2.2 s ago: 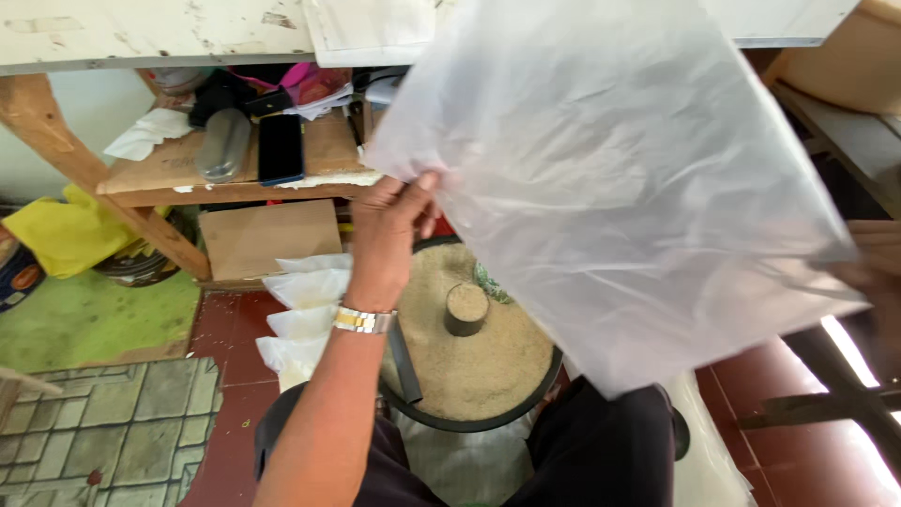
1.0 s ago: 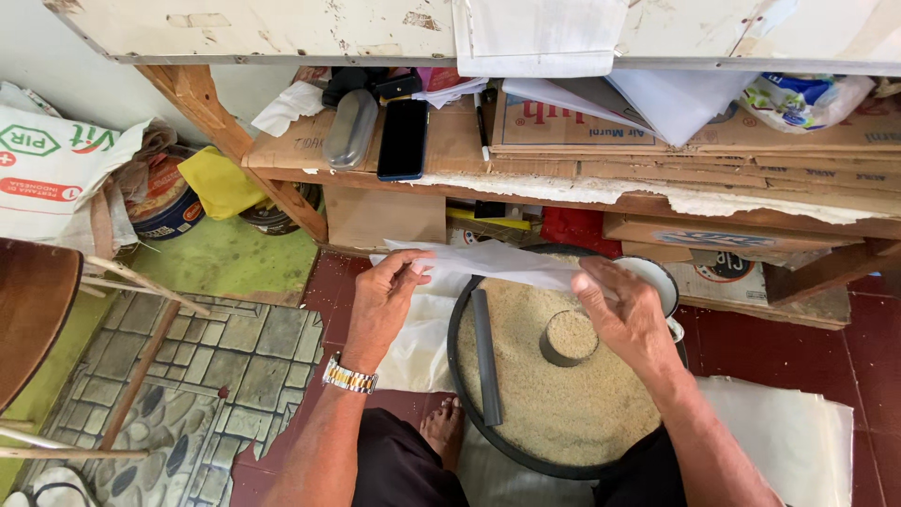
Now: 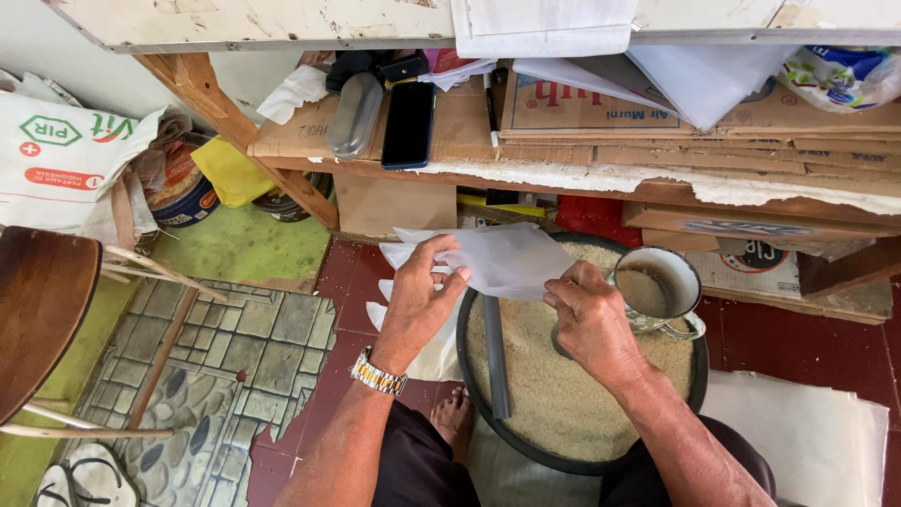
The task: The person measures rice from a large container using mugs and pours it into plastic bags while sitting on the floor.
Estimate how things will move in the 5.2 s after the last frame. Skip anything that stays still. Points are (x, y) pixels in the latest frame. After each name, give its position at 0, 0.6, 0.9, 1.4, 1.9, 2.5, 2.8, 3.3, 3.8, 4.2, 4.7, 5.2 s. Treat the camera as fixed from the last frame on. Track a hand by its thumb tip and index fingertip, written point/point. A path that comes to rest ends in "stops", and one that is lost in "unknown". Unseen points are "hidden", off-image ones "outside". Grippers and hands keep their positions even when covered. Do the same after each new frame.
translucent plastic bag: (507, 261) (503, 266) (501, 267) (546, 266) (573, 282) (589, 268) (584, 257) (577, 252) (577, 264) (576, 268) (560, 274) (559, 276)
dark metal measuring cup: (562, 339) (562, 339) (562, 339) (562, 339) (562, 339) (562, 339) (562, 339) (562, 339) (562, 339) (582, 329) (562, 347) (565, 346)
left hand: (468, 271)/(451, 238) (464, 275)/(464, 281) (484, 279)/(488, 279) (467, 288)/(461, 257) (509, 336)/(514, 332) (532, 303)/(532, 306) (536, 302)/(539, 303) (539, 302)/(545, 311) (554, 301)/(553, 294) (548, 308)/(562, 309) (531, 320)/(547, 317) (521, 327)/(530, 322)
right hand: (547, 294)/(545, 288) (538, 315)/(543, 300) (534, 302)/(539, 284) (643, 287)/(634, 250) (654, 338)/(650, 318) (657, 282)/(657, 282) (643, 295)/(641, 290) (619, 330)/(614, 332) (615, 349)/(609, 321) (587, 363)/(607, 329) (559, 374)/(588, 339) (552, 378)/(584, 339)

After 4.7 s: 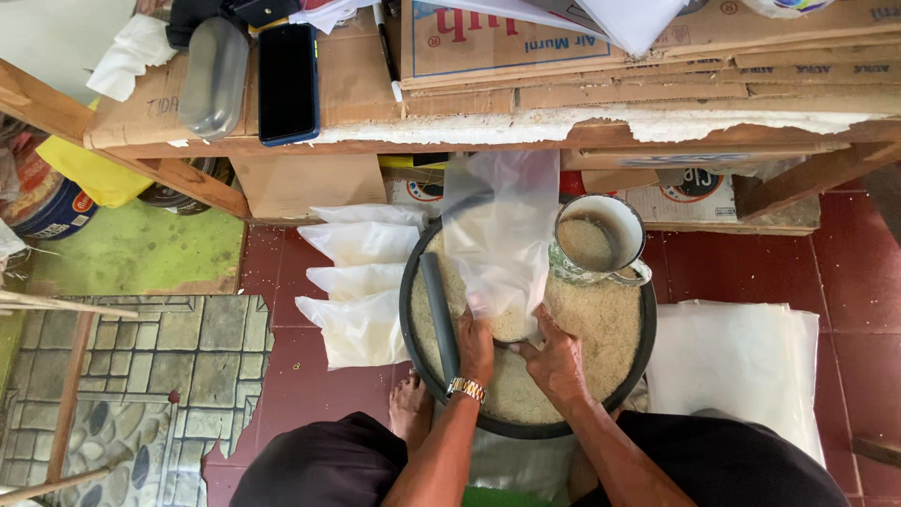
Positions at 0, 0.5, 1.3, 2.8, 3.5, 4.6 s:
translucent plastic bag: (501, 237) (500, 239) (495, 238) (523, 314) (516, 292) (512, 274)
dark metal measuring cup: (510, 321) (511, 320) (524, 321) (622, 362) (597, 321) (569, 311)
left hand: (476, 293)/(493, 285) (466, 301)/(476, 293) (494, 294)/(502, 287) (550, 349)/(600, 333) (549, 302)/(581, 296) (526, 285)/(533, 262)
right hand: (513, 343)/(537, 301) (506, 349)/(534, 302) (504, 343)/(535, 295) (619, 348)/(611, 330) (599, 304)/(604, 298) (566, 290)/(588, 284)

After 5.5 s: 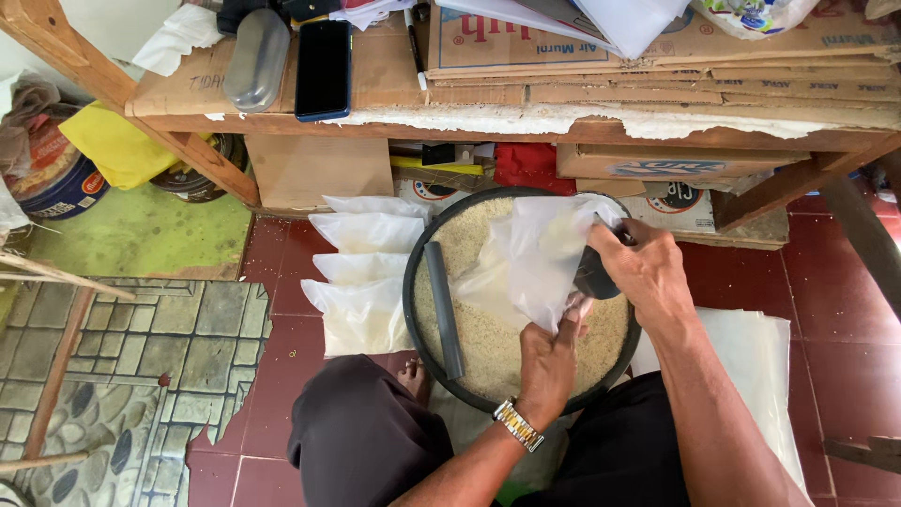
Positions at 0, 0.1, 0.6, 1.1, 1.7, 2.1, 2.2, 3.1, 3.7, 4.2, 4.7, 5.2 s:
translucent plastic bag: (528, 259) (531, 256) (536, 254) (538, 259) (508, 249) (520, 258) (521, 258) (514, 250) (519, 259) stops
dark metal measuring cup: (597, 262) (604, 261) (592, 253) (568, 232) (557, 220) (560, 221) (561, 220) (575, 211) (568, 198) (575, 194) (573, 190) (567, 190)
left hand: (575, 311)/(588, 302) (589, 310)/(607, 316) (553, 294)/(529, 321) (533, 236)/(526, 229) (467, 201)/(477, 183) (498, 218)/(519, 209) (493, 221)/(519, 210) (476, 226)/(503, 186) (481, 245)/(510, 197) (482, 245)/(509, 196) (482, 248)/(507, 193) (535, 291)/(507, 194)
right hand: (584, 226)/(598, 247) (599, 225)/(608, 249) (579, 235)/(602, 233) (552, 231)/(581, 209) (544, 224)/(581, 199) (538, 234)/(583, 202) (542, 232)/(586, 200) (558, 221)/(606, 184) (547, 222)/(597, 175) (552, 221)/(601, 175) (551, 218)/(599, 174) (546, 222)/(590, 172)

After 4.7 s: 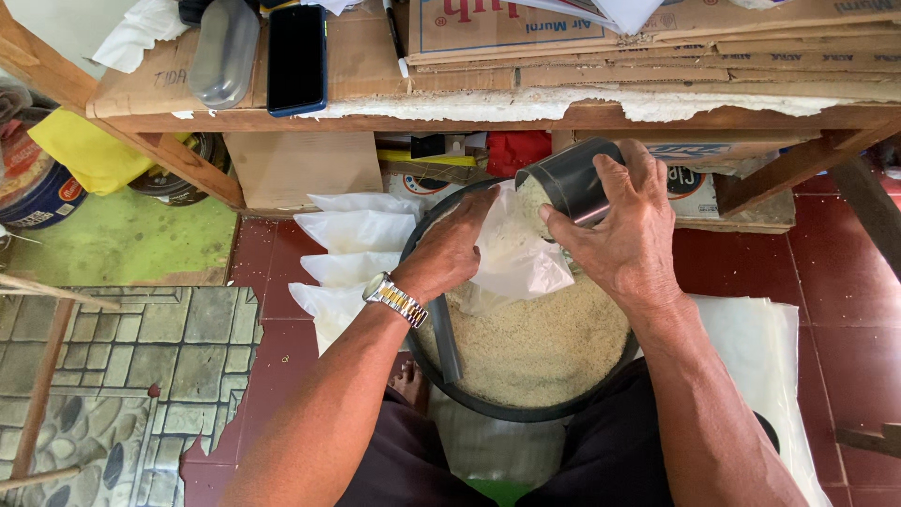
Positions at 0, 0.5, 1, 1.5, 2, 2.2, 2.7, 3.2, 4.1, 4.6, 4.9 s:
dark metal measuring cup: (570, 184) (563, 185) (563, 183) (559, 181) (544, 178) (541, 176) (553, 172) (539, 173) (538, 172) (530, 165) (525, 162)
left hand: (475, 248)/(500, 189) (532, 294)/(499, 190) (532, 296)/(502, 194) (473, 244)/(491, 192) (463, 247)/(499, 192) (463, 247)/(502, 189) (466, 246)/(496, 190) (461, 246)/(488, 192) (463, 242)/(492, 187) stops
right hand: (547, 216)/(598, 166) (542, 220)/(588, 165) (537, 220)/(587, 167) (536, 220)/(583, 165) (526, 218)/(571, 164) (526, 216)/(565, 163) (536, 211)/(574, 156) (520, 211)/(563, 168) (518, 208)/(560, 162) (517, 207)/(550, 161) (504, 205)/(548, 157)

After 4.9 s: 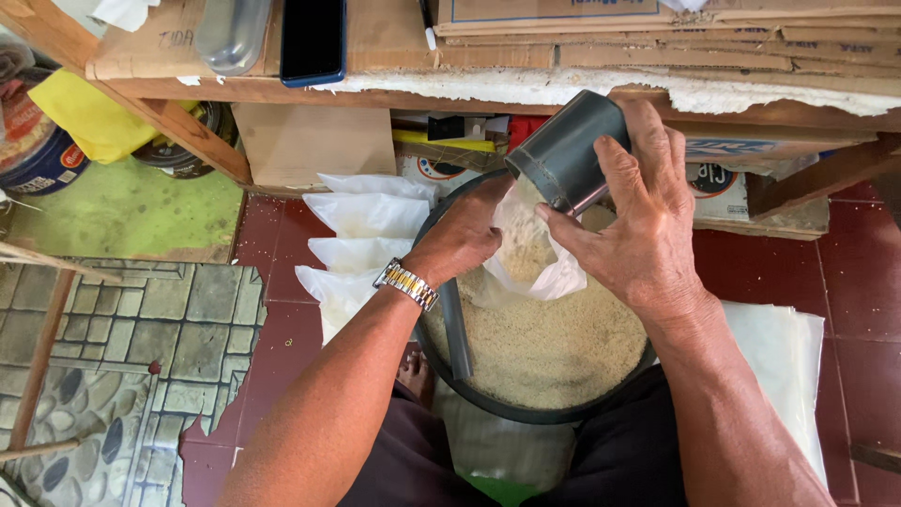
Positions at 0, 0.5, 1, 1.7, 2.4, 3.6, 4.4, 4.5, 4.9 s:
translucent plastic bag: (528, 253) (528, 248) (528, 249) (523, 249) (529, 245) (535, 231) (552, 171) (542, 186) (541, 178)
dark metal measuring cup: (569, 152) (562, 154) (563, 154) (559, 151) (597, 152) (595, 325) (628, 317) (626, 313) (557, 307)
left hand: (487, 232)/(527, 188) (486, 231)/(522, 181) (485, 230)/(524, 190) (488, 229)/(529, 187) (484, 223)/(522, 190) (506, 155)/(531, 130) (535, 37)/(564, 38) (512, 72)/(547, 77) (464, 209)/(464, 203)
right hand: (539, 199)/(598, 148) (538, 204)/(594, 149) (541, 206)/(592, 150) (534, 203)/(587, 148) (565, 199)/(631, 137) (621, 314)/(600, 307) (673, 306)/(658, 309) (667, 305)/(656, 309) (582, 305)/(578, 308)

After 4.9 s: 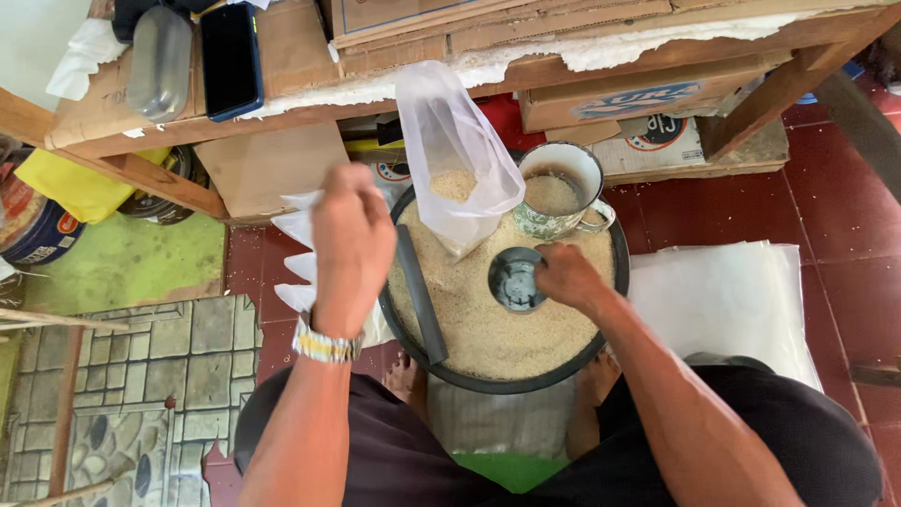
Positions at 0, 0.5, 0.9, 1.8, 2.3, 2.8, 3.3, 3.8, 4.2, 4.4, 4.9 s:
dark metal measuring cup: (518, 279) (498, 302) (465, 288) (465, 283) (465, 283) (468, 270) (482, 284) (512, 293) stops
green and white enamel mug: (558, 190) (558, 190) (556, 191) (548, 246) (553, 251) (557, 246) (574, 237) (562, 241) (547, 244) (555, 243) (560, 251)
left hand: (377, 199)/(380, 193) (461, 291)/(470, 285) (449, 291)/(437, 273) (544, 329)/(523, 317) (540, 299)/(524, 278) (463, 278)/(453, 258) (464, 292)/(459, 284) (505, 310)/(491, 291) (497, 305)/(477, 285) (469, 314)/(460, 301) (548, 502)/(558, 501)
right hand: (539, 272)/(538, 276) (522, 277)/(515, 271) (586, 200)/(598, 204) (559, 292)/(568, 287) (557, 288)/(575, 287) (580, 252)/(610, 265) (598, 242)/(641, 257) (564, 266)/(589, 259) (554, 271)/(584, 265) (556, 270)/(583, 262) (543, 276)/(583, 258)

